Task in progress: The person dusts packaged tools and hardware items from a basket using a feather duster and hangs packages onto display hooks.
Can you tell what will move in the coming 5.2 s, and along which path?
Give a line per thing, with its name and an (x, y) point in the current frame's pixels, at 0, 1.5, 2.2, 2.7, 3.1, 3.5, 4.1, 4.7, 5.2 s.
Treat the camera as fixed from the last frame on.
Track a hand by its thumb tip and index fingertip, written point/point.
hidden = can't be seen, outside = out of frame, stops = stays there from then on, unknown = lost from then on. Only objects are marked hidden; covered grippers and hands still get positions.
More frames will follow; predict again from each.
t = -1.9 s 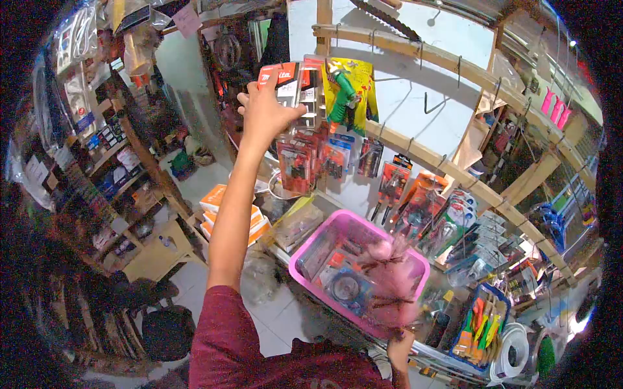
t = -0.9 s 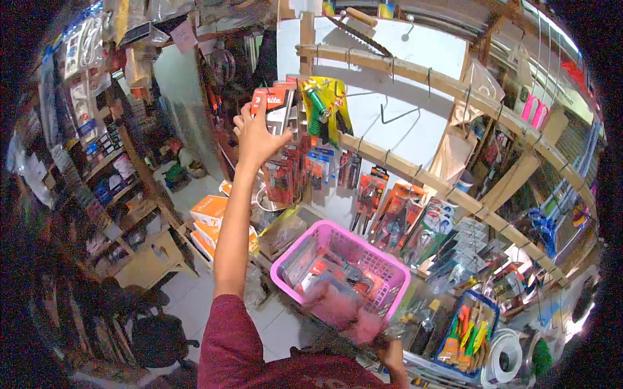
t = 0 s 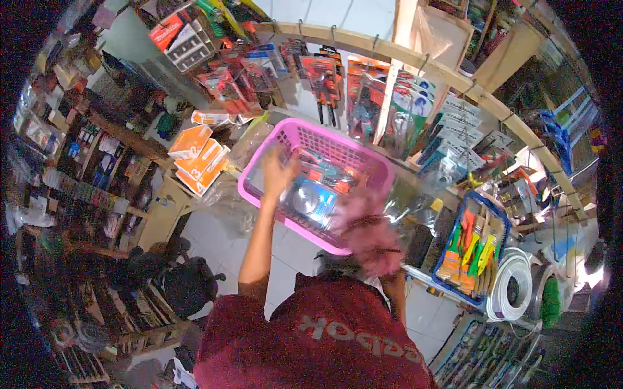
pink feather duster: (368, 233) (356, 165) (391, 212) (309, 199) (302, 187) (310, 148) (246, 198) (230, 223) (236, 180)
blue circular saw blade package: (311, 201) (280, 156) (273, 148) (285, 150) (312, 159) (260, 169) (271, 155) (209, 253) (202, 224)
left hand: (295, 161)/(278, 142) (240, 132)/(249, 129) (235, 162)/(252, 154) (242, 173)/(259, 162) (258, 191)/(269, 180) (238, 187)/(247, 181) (234, 206)/(245, 196) (199, 268)/(214, 264) (186, 250)/(185, 239)
right hand: (381, 270)/(385, 265) (382, 243)/(388, 222) (348, 280)/(348, 276) (330, 261)/(336, 260) (313, 257)/(320, 260) (308, 231)/(311, 235) (301, 239)/(311, 242) (294, 253)/(295, 244) (284, 243)/(287, 231)

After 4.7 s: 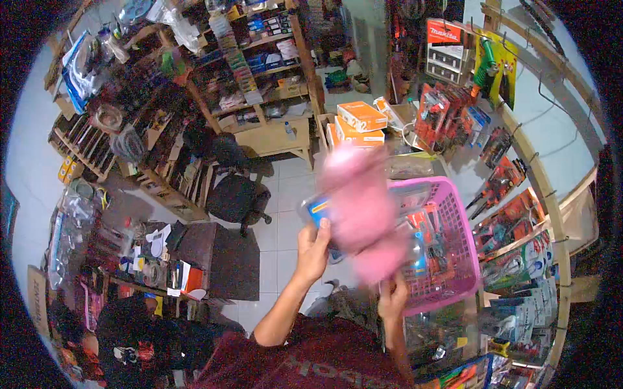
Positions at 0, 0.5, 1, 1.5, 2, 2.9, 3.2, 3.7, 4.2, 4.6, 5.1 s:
pink feather duster: (362, 212) (397, 188) (418, 184) (420, 191) (429, 201) (369, 211) (366, 211) (362, 216) (358, 215) (357, 242) (396, 243)
blue circular saw blade package: (326, 214) (343, 187) (376, 171) (382, 171) (392, 188) (343, 236) (338, 243) (322, 237) (312, 229) (349, 207) (329, 172)
left hand: (322, 221)/(332, 230) (327, 199)/(331, 189) (363, 186)/(362, 176) (361, 184)/(362, 205) (371, 200)/(371, 216) (294, 194)/(345, 211) (303, 197)/(338, 196) (298, 181)/(328, 181) (297, 173)/(328, 191) (309, 170)/(340, 180) (306, 167)/(333, 162)
right hand: (381, 279)/(386, 273) (381, 265)/(390, 259) (391, 251)/(392, 254) (391, 252)/(392, 253) (398, 266)/(394, 267) (404, 275)/(407, 269) (411, 272)/(417, 263) (414, 265)/(425, 263) (411, 263)/(419, 254) (421, 274)/(428, 265) (428, 297)/(435, 290)

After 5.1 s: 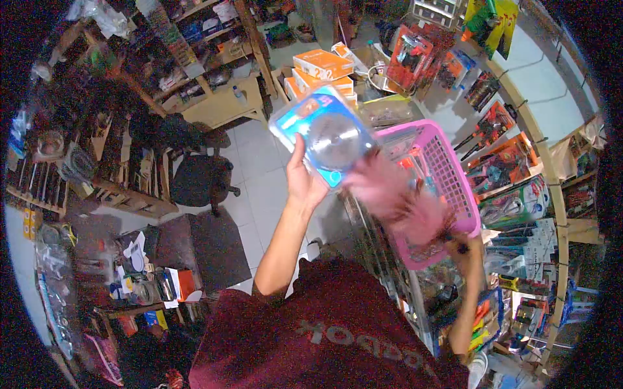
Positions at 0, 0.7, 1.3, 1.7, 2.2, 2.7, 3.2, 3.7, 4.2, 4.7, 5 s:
pink feather duster: (399, 199) (381, 230) (379, 201) (367, 199) (370, 202) (386, 205) (382, 266) (394, 245) (378, 172) (328, 170) (370, 142)
blue circular saw blade package: (324, 136) (358, 163) (331, 154) (304, 131) (355, 148) (341, 202) (395, 222) (383, 249) (336, 222) (326, 129) (327, 135)
left hand: (295, 136)/(326, 123) (324, 170)/(352, 155) (304, 163)/(333, 145) (276, 143)/(309, 130) (279, 131)/(331, 142) (296, 152)/(342, 183) (329, 191)/(377, 205) (320, 241)/(361, 236) (307, 246)/(333, 216) (294, 162)/(321, 149) (329, 159)/(346, 153)
right hand: (445, 250)/(449, 241) (442, 263)/(446, 255) (432, 249)/(439, 239) (413, 250)/(422, 243) (438, 230)/(441, 221) (452, 243)/(458, 230) (468, 268)/(471, 258) (464, 262)/(467, 251) (424, 240)/(424, 233) (378, 231)/(384, 232) (376, 220)/(372, 224)

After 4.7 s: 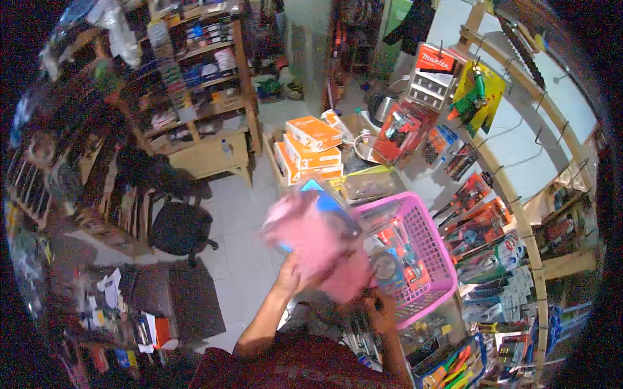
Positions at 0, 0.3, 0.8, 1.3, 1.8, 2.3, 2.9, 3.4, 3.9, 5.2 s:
pink feather duster: (319, 245) (359, 222) (360, 242) (354, 273) (384, 272) (344, 280) (361, 234) (363, 243) (355, 253) (404, 254)
blue circular saw blade package: (324, 214) (322, 215) (343, 227) (330, 287) (335, 302) (316, 290) (343, 218) (367, 205) (349, 199) (352, 232)
left hand: (295, 244)/(317, 231) (324, 239)/(337, 231) (343, 256)/(364, 249) (321, 298)/(354, 292) (323, 331)/(346, 301) (313, 323)/(329, 290) (340, 255)/(353, 230) (330, 216)/(359, 207) (305, 183)/(341, 195) (303, 248)/(318, 216)
right hand: (364, 300)/(369, 300) (364, 292)/(359, 294) (361, 310)/(358, 312) (358, 339)/(361, 334) (380, 340)/(378, 333) (370, 337)/(369, 331) (379, 304)/(378, 302) (403, 289)/(405, 288) (406, 291)/(412, 288) (418, 305)/(419, 302)

